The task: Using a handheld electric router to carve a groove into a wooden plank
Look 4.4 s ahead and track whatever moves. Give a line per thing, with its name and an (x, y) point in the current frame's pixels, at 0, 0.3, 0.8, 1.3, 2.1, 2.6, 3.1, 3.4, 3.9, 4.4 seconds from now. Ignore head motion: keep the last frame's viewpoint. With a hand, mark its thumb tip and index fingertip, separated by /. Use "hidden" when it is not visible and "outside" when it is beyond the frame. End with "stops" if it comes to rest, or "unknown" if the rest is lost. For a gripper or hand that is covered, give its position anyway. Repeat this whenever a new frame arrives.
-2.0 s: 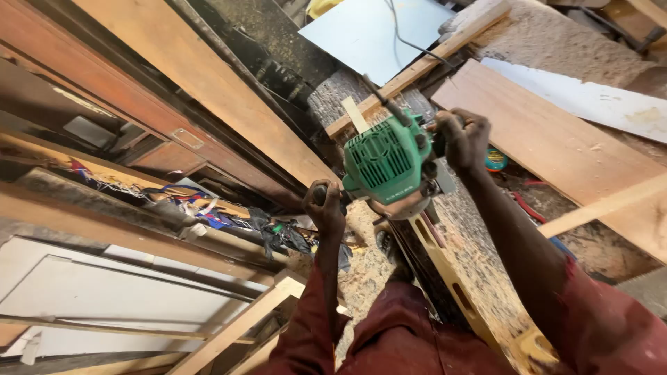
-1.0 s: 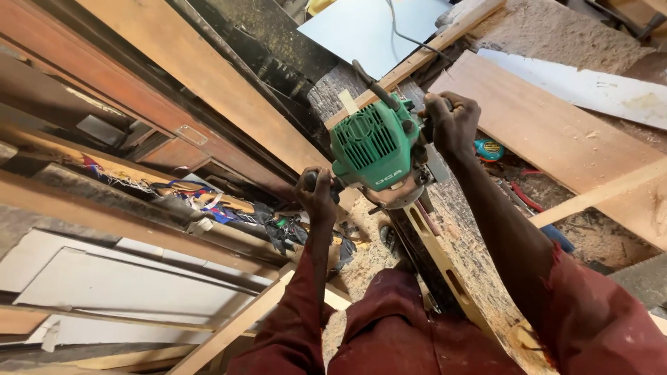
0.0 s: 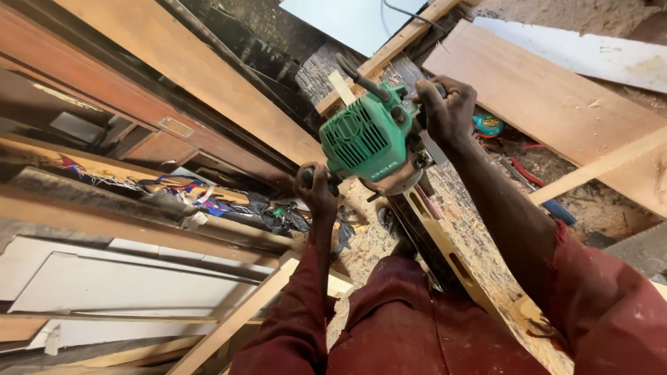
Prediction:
green electric router: (370, 143) (368, 137) (366, 130) (370, 126) (373, 126) (359, 110) (356, 124) (364, 137) (349, 113) (354, 135)
left hand: (321, 164)/(324, 174) (320, 163)/(319, 169) (315, 157)/(316, 162) (317, 153)/(319, 157) (314, 151)/(315, 159) (308, 135)/(307, 141) (305, 149)/(307, 157) (313, 161)/(316, 170) (300, 143)/(301, 147) (305, 163)/(304, 168)
right hand: (414, 83)/(415, 97) (423, 74)/(418, 89) (418, 70)/(414, 84) (421, 64)/(415, 80) (424, 63)/(423, 81) (411, 51)/(410, 65) (401, 70)/(403, 83) (411, 78)/(410, 92) (394, 50)/(398, 71) (397, 77)/(400, 85)

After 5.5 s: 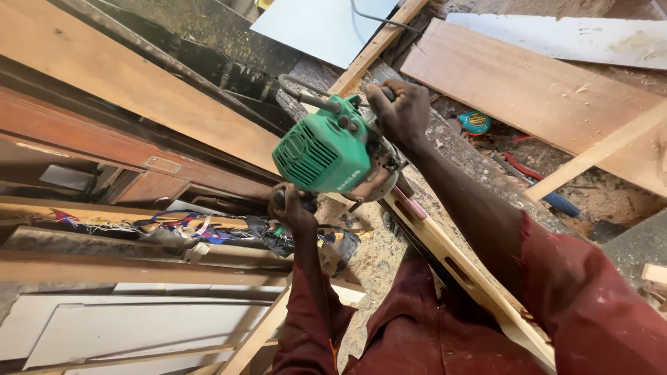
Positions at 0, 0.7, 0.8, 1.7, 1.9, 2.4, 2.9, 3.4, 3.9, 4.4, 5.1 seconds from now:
green electric router: (332, 154) (320, 166) (323, 165) (326, 159) (324, 150) (314, 147) (314, 145) (315, 142) (321, 139) (313, 140) (310, 138)
left hand: (288, 185)/(290, 190) (284, 197)/(280, 199) (282, 197)/(281, 199) (288, 195)/(288, 197) (284, 186)/(285, 191) (275, 180)/(280, 185) (272, 177)/(278, 182) (272, 175)/(279, 181) (279, 173)/(284, 180) (271, 174)/(276, 179) (269, 173)/(275, 177)
right hand: (368, 90)/(373, 99) (348, 104)/(357, 109) (352, 105)/(359, 110) (355, 95)/(360, 99) (352, 85)/(357, 91) (343, 83)/(352, 92) (343, 75)/(350, 87) (338, 74)/(347, 84) (349, 72)/(354, 85) (340, 72)/(347, 87) (337, 72)/(344, 80)

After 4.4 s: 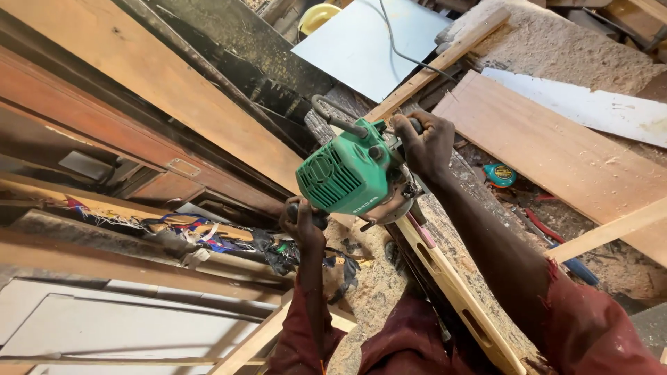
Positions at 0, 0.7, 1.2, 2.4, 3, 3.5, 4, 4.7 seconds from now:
green electric router: (353, 175) (351, 172) (365, 174) (372, 201) (375, 203) (368, 201) (369, 202) (358, 181)
left hand: (304, 200)/(308, 205) (303, 199)/(307, 204) (314, 202)/(316, 209) (319, 227)/(323, 228) (325, 229)/(327, 231) (320, 233)/(318, 237) (321, 236)/(316, 232) (314, 206)/(312, 207)
right hand: (394, 117)/(397, 130) (392, 116)/(395, 124) (407, 122)/(412, 129) (420, 144)/(420, 161) (424, 149)/(422, 160) (420, 146)/(417, 157) (419, 151)/(419, 158) (401, 128)/(403, 136)

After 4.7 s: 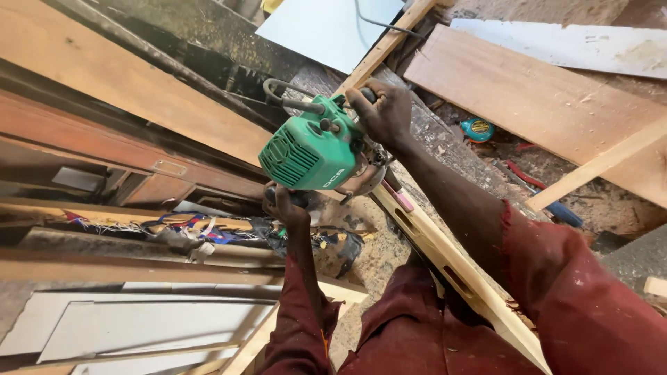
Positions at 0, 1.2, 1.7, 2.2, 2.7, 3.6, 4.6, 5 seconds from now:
green electric router: (320, 152) (330, 175) (320, 157) (307, 156) (324, 170) (293, 131) (283, 117) (272, 110)
left hand: (283, 183)/(283, 185) (292, 213)/(294, 211) (280, 192)/(261, 199) (274, 191)/(255, 185) (284, 208)/(283, 198) (253, 165)/(258, 174) (243, 152)/(251, 159) (240, 146)/(246, 153)
right hand: (350, 92)/(355, 99) (356, 109)/(366, 110) (349, 96)/(356, 100) (341, 86)/(348, 97) (356, 106)/(361, 115) (316, 67)/(327, 82) (308, 52)/(321, 65) (291, 43)/(306, 60)

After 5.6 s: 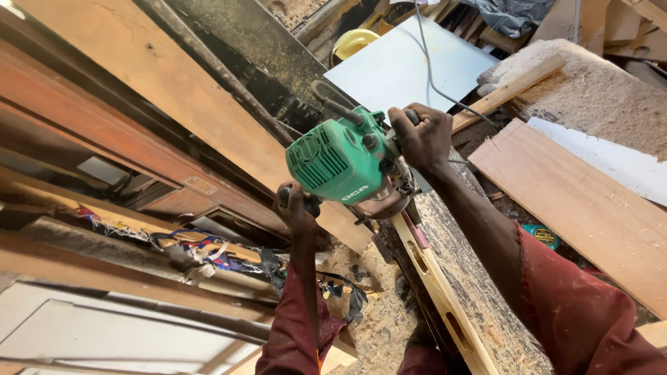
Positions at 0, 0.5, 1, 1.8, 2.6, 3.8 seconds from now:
green electric router: (347, 162) (354, 183) (353, 188) (342, 168) (353, 177) (343, 172)
left hand: (292, 184)/(298, 190) (299, 203)/(305, 208) (300, 211)/(308, 214) (295, 193)/(302, 201) (297, 198)/(303, 203) (300, 195)/(304, 200)
right hand: (391, 105)/(400, 126) (400, 130)/(407, 146) (398, 133)/(408, 151) (387, 110)/(396, 128) (398, 124)/(405, 139) (388, 117)/(396, 133)

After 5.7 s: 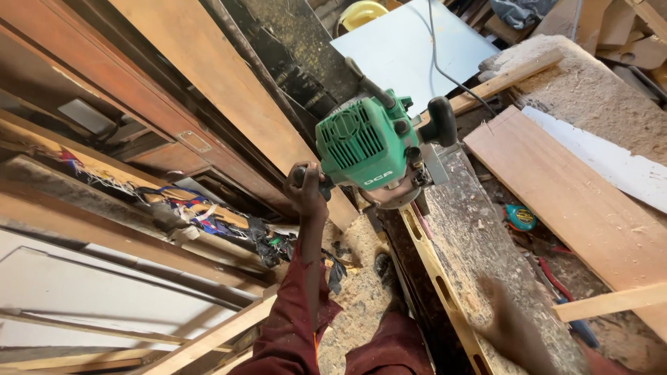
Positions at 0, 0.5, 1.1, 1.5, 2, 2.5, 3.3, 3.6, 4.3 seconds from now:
green electric router: (370, 147) (371, 149) (376, 150) (377, 151) (385, 145) (385, 143) (392, 143) (373, 146) (376, 146)
left hand: (313, 165)/(318, 172) (314, 164)/(317, 169) (316, 164)/(319, 172) (320, 162)/(322, 170) (325, 160)/(326, 169) (325, 156)/(326, 165) (327, 157)/(328, 164) (318, 161)/(318, 171) (320, 162)/(323, 169)

